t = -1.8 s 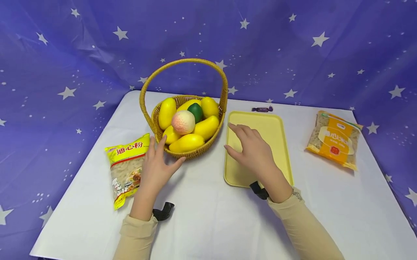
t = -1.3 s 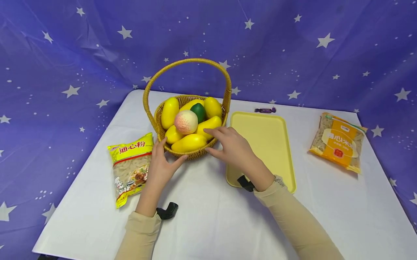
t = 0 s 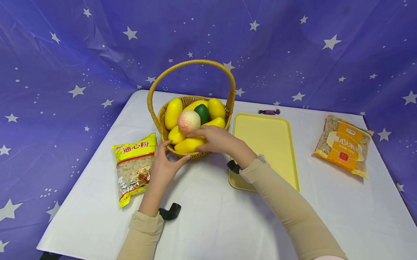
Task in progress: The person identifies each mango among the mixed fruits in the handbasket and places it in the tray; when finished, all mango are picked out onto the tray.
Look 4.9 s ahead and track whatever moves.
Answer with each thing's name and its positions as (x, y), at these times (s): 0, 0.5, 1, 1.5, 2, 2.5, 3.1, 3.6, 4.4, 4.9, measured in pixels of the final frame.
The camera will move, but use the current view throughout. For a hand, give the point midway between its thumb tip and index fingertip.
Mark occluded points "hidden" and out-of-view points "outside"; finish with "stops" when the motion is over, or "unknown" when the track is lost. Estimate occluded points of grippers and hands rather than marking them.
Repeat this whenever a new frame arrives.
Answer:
yellow mango: (191, 145) (190, 145) (195, 139) (221, 129) (253, 128) (250, 127) (243, 126) (244, 126) (240, 124) (240, 124)
right hand: (190, 143) (190, 143) (196, 138) (226, 128) (259, 127) (254, 124) (249, 123) (250, 125) (247, 119) (225, 114)

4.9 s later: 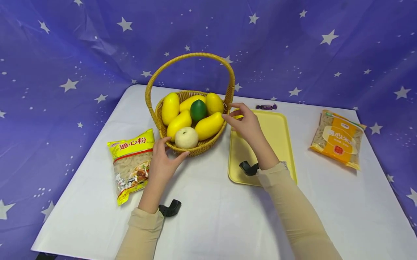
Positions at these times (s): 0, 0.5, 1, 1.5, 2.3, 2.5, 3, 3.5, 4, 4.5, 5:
right hand: (225, 109) (218, 112) (214, 117) (214, 118) (211, 117) (210, 117) (209, 116) (206, 117) (203, 116) (200, 116) (207, 108)

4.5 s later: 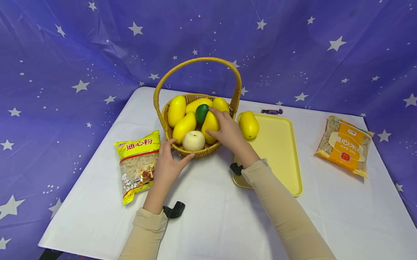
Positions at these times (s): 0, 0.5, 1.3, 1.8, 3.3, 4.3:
yellow mango: (210, 126) (215, 122) (271, 125) (271, 129) (268, 126) (269, 126)
right hand: (206, 119) (214, 111) (274, 114) (272, 118) (271, 113) (258, 104)

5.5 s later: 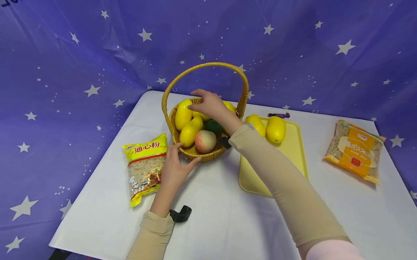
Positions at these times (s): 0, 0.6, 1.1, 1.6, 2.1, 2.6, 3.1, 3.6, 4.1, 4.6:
yellow mango: (183, 115) (183, 115) (182, 116) (181, 116) (181, 116) (185, 108) (198, 105) (236, 115) (287, 127) (304, 136)
right hand: (188, 100) (179, 108) (177, 107) (178, 107) (179, 106) (183, 99) (199, 94) (241, 103) (294, 116) (310, 127)

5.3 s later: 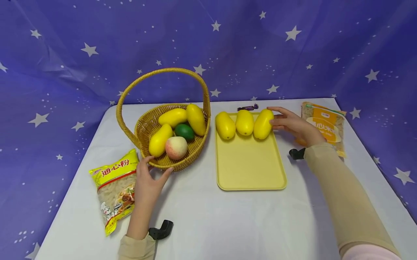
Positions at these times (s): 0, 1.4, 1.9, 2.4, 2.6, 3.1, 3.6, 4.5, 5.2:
yellow mango: (196, 119) (196, 119) (196, 119) (196, 119) (196, 119) (196, 119) (196, 119) (188, 118) (188, 117)
right hand: (268, 114) (267, 112) (270, 111) (259, 107) (245, 110) (206, 119) (195, 118) (185, 117) (186, 116)

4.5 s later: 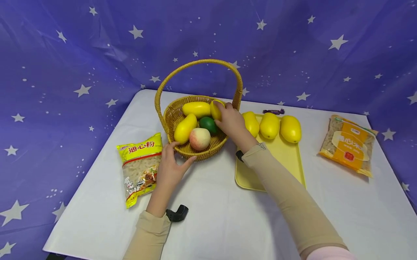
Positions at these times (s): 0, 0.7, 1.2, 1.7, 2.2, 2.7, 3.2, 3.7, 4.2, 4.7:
yellow mango: (218, 111) (217, 111) (224, 112) (248, 133) (251, 151) (250, 155) (247, 158) (248, 159) stops
right hand: (213, 111) (214, 109) (223, 107) (254, 125) (255, 143) (254, 147) (250, 150) (251, 149) (258, 148) (259, 140)

